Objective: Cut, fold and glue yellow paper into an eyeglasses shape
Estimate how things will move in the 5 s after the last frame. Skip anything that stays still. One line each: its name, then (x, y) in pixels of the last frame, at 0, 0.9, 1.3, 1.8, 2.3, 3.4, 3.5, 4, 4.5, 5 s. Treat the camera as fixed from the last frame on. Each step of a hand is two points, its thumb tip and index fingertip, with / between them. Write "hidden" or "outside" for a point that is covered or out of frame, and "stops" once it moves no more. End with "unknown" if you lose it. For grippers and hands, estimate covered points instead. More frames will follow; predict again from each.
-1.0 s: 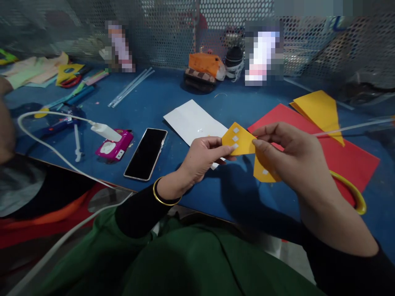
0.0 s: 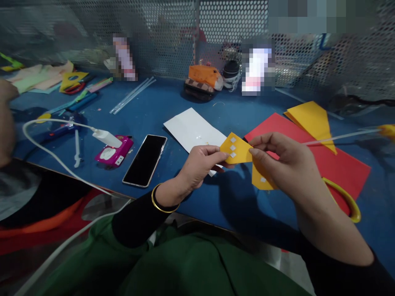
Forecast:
yellow paper eyeglasses: (248, 154) (248, 153) (249, 154) (245, 151) (231, 127) (234, 134) stops
left hand: (232, 154)/(232, 158) (234, 155)/(233, 159) (235, 154)/(234, 160) (234, 150)/(230, 150) (211, 129)/(208, 133) (215, 133)/(213, 134) (216, 133)/(214, 134) (210, 127)/(214, 133) (221, 137)/(219, 143) (223, 139)/(219, 144)
right hand: (251, 150)/(251, 148) (250, 149)/(251, 148) (251, 150)/(251, 148) (259, 142)/(259, 135) (249, 137)/(246, 138) (246, 142)/(249, 147) (246, 142)/(249, 147) (245, 143)/(249, 148) (259, 132)/(253, 136) (271, 128)/(260, 133)

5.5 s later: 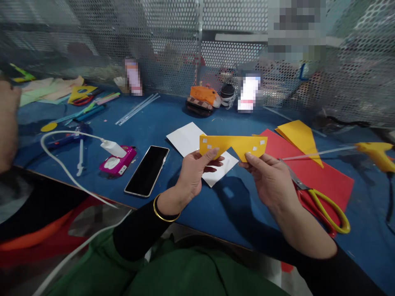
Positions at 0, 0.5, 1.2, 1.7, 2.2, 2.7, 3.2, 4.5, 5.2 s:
yellow paper eyeglasses: (233, 144) (235, 142) (235, 143) (235, 142) (237, 143) (239, 144) (241, 144) (230, 124) (230, 124)
orange pouch: (204, 95) (204, 95) (204, 95) (204, 95) (204, 95) (204, 95) (204, 95) (204, 95) (200, 88)
left hand: (220, 148)/(219, 152) (220, 148)/(219, 153) (217, 146)/(216, 150) (219, 151)/(217, 154) (219, 151)/(217, 154) (221, 152)/(219, 155) (220, 150)/(218, 150) (230, 164)/(229, 162) (230, 170)/(229, 169)
right hand: (245, 153)/(245, 153) (246, 154)/(249, 154) (247, 153)/(250, 155) (247, 152)/(249, 152) (260, 147)/(254, 151) (268, 143)/(257, 145) (270, 145)/(275, 130) (235, 119)/(236, 122) (211, 89)/(213, 88)

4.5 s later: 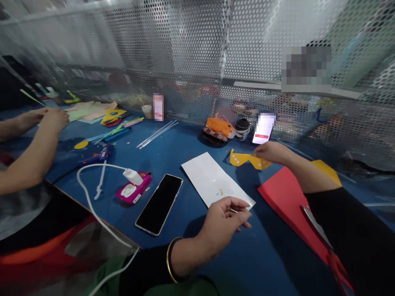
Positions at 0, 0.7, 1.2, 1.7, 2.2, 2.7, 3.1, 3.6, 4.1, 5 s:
yellow paper eyeglasses: (249, 160) (248, 159) (248, 159) (248, 159) (248, 159) (248, 159) (248, 159) (244, 152) (223, 137) (227, 137)
orange pouch: (220, 127) (219, 121) (313, 131) (297, 144) stops
dark checkered case: (214, 138) (214, 138) (214, 138) (214, 138) (211, 136) (218, 132) (222, 128) stops
left hand: (253, 213)/(250, 208) (252, 219)/(250, 215) (257, 223)/(253, 219) (256, 221)/(252, 218) (260, 228)/(255, 224) (264, 243)/(259, 232) (261, 236)/(260, 233) (262, 236)/(260, 233) (260, 236)/(259, 231) (259, 223)/(255, 221)
right hand: (253, 153)/(253, 155) (229, 123)/(230, 121) (330, 137)/(328, 136) (311, 150)/(314, 148) (215, 144)/(218, 136) unknown

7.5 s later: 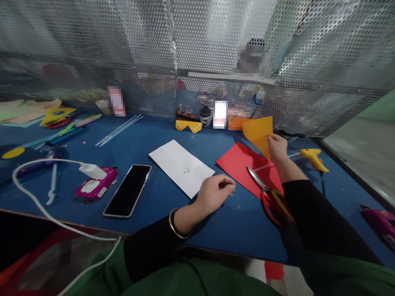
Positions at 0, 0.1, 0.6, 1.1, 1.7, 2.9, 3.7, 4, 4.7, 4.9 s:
large yellow paper sheet: hidden (262, 128) (232, 159) (238, 168) (240, 174) (243, 170) (208, 151) (240, 189) (249, 165) (248, 162)
left hand: (233, 186)/(235, 187) (233, 184)/(234, 184) (215, 161)/(217, 162) (210, 160)/(212, 163) (214, 162)/(215, 163) (237, 178)/(228, 156) (209, 156)/(210, 157) (236, 188)/(232, 189) (203, 154)/(182, 142) (212, 164)/(204, 158)

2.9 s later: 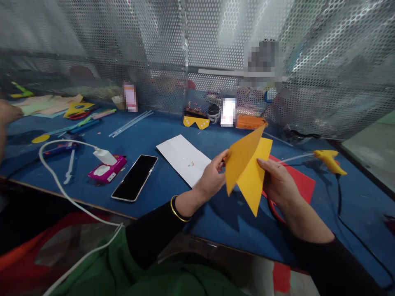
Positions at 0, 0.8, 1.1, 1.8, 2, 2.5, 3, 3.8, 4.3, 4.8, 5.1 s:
large yellow paper sheet: (248, 164) (214, 144) (244, 182) (256, 160) (255, 157) (243, 160) (238, 158) (238, 124) (217, 156) (221, 158) (217, 161)
left hand: (242, 170)/(234, 149) (214, 147)/(215, 149) (240, 180)/(236, 182) (208, 145)/(188, 133) (217, 157)/(209, 152) (211, 154)/(209, 146) (207, 154)/(205, 145) (240, 177)/(234, 147) (204, 148)/(205, 142) (209, 151)/(204, 142) (217, 157)/(209, 146)
right hand: (256, 160)/(249, 159) (267, 155)/(250, 169) (268, 159)/(253, 168) (266, 152)/(267, 160) (266, 152)/(265, 161) (284, 150)/(282, 147) (280, 151)/(278, 150) (256, 155)/(253, 142) (248, 155)/(257, 143) (253, 159)/(257, 151) (250, 159)/(254, 153)

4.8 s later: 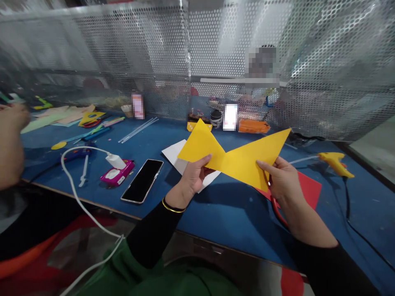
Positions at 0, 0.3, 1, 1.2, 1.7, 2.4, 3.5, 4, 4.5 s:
large yellow paper sheet: (224, 161) (220, 165) (214, 166) (214, 168) (212, 166) (215, 163) (217, 160) (214, 158) (211, 156)
scissors with red and yellow handles: (276, 206) (276, 206) (276, 206) (276, 206) (276, 206) (276, 206) (281, 197) (284, 197) (275, 206)
left hand: (212, 155)/(207, 147) (219, 161)/(212, 150) (219, 162)/(216, 157) (220, 163)/(217, 158) (217, 162)/(214, 157) (214, 160)/(212, 156) (216, 163)/(215, 164) unknown
right hand: (255, 162)/(259, 154) (252, 162)/(256, 156) (256, 168)/(260, 171) (256, 169)/(260, 172) (290, 154)/(292, 158) (245, 171)/(245, 167) (281, 199)/(283, 195) (284, 207)/(282, 193) (271, 225)/(267, 202)

